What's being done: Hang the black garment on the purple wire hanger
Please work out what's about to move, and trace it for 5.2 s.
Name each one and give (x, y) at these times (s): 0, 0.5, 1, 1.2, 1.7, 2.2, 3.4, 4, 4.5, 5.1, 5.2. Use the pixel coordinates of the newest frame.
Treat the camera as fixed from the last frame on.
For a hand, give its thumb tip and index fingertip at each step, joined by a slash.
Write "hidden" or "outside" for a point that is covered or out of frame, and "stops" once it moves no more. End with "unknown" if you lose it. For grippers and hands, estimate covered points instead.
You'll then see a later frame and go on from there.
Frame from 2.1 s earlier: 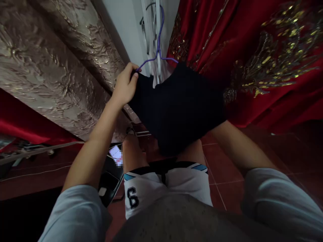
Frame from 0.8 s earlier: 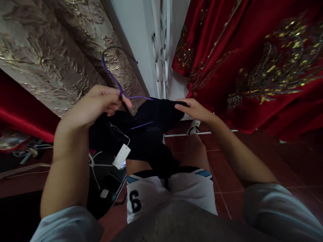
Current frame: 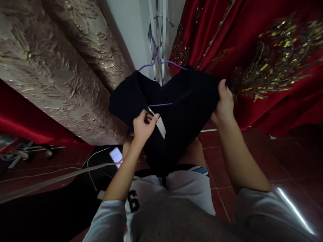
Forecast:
black garment: (167, 114) (164, 103) (168, 104) (168, 105) (169, 104) (167, 101) (171, 99) (161, 143) (158, 131) (161, 122) (162, 119)
purple wire hanger: (158, 65) (158, 65) (158, 65) (158, 65) (158, 65) (158, 65) (158, 65) (158, 65) (158, 65) (166, 75) (167, 74)
left hand: (157, 115)/(152, 118) (159, 128)/(155, 136) (158, 133)/(154, 140) (160, 133)/(157, 139) (164, 137)/(165, 131) (169, 131)/(169, 133) (129, 115)/(129, 116) (157, 116)/(158, 117) (149, 144)/(148, 143) (120, 106)/(124, 110) unknown
right hand: (223, 79)/(213, 83) (165, 130)/(165, 143) (170, 128)/(174, 113) (174, 138)/(175, 134) (172, 136)/(172, 146) (168, 100)/(164, 108) (158, 122)/(156, 129) (156, 132)/(157, 124) (158, 96)/(155, 94) (179, 92)/(187, 102) (181, 91)/(187, 101)

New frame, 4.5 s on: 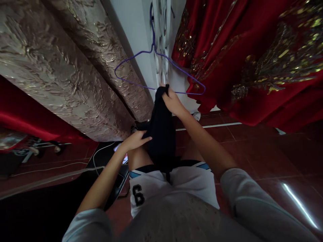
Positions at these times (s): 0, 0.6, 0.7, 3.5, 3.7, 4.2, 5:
black garment: (161, 128) (164, 118) (166, 115) (173, 103) (177, 96) (156, 148) (164, 96)
purple wire hanger: (156, 67) (170, 68) (171, 66) (159, 56) (155, 46) (124, 107) (192, 39)
left hand: (153, 140)/(151, 139) (122, 102)/(126, 107) unknown
right hand: (161, 90)/(158, 89) (184, 86)/(192, 97) (186, 85)/(193, 96) (221, 70)/(204, 75) (238, 47)/(212, 53) (179, 125)/(168, 106) (204, 82)/(219, 58)

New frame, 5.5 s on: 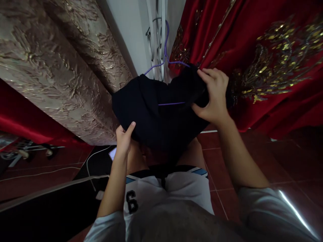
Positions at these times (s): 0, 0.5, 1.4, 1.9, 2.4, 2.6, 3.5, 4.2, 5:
black garment: (167, 111) (165, 108) (165, 106) (173, 107) (172, 97) (173, 121) (160, 128) (161, 123) (172, 112)
purple wire hanger: (167, 66) (167, 66) (167, 66) (167, 66) (167, 66) (167, 66) (167, 66) (174, 76) (162, 67)
left hand: (135, 123)/(134, 122) (141, 133)/(131, 126) (171, 133)/(172, 135) (177, 85)/(174, 85) (129, 104)/(129, 108) (146, 110)/(144, 113) (141, 136)/(138, 135) (139, 86)/(140, 84) (134, 78)/(132, 69)
right hand: (190, 104)/(198, 73) (168, 134)/(165, 138) (177, 67)/(172, 87) (176, 77)/(173, 89) (148, 112)/(152, 119) (174, 125)/(174, 131) (166, 95)/(163, 96) (177, 108)/(173, 108) unknown

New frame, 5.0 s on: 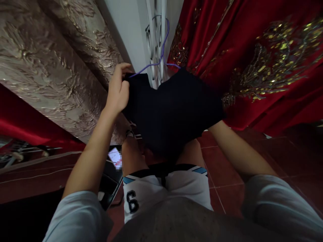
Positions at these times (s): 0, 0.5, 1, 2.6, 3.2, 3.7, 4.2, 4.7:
black garment: (172, 111) (178, 97) (134, 145) (165, 105) stops
purple wire hanger: (161, 66) (175, 40) (116, 109) (157, 67) stops
left hand: (133, 77)/(131, 67) (152, 61)/(146, 49) (123, 119)/(134, 116) (152, 120)/(149, 126) (162, 132)/(157, 134) (163, 142)/(162, 136) (164, 138)/(164, 139) (157, 107)/(156, 101)

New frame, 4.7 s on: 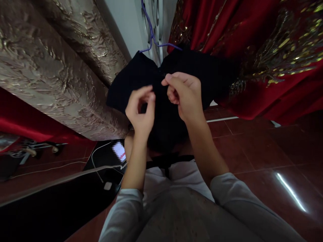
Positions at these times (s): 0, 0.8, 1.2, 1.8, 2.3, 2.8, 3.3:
black garment: (166, 94) (161, 93) (163, 91) (173, 114) (161, 137) (158, 126) (156, 112)
left hand: (157, 99)/(155, 92) (158, 90)/(155, 90) (117, 67)/(113, 70) (149, 105)/(146, 108) (156, 115)/(161, 117) (135, 131)/(132, 137) (113, 89)/(120, 88)
right hand: (167, 72)/(164, 86) (159, 86)/(165, 97) (162, 102)/(167, 110) (182, 123)/(183, 128) (161, 122)/(162, 126) (160, 84)/(163, 91) (181, 85)/(191, 93)

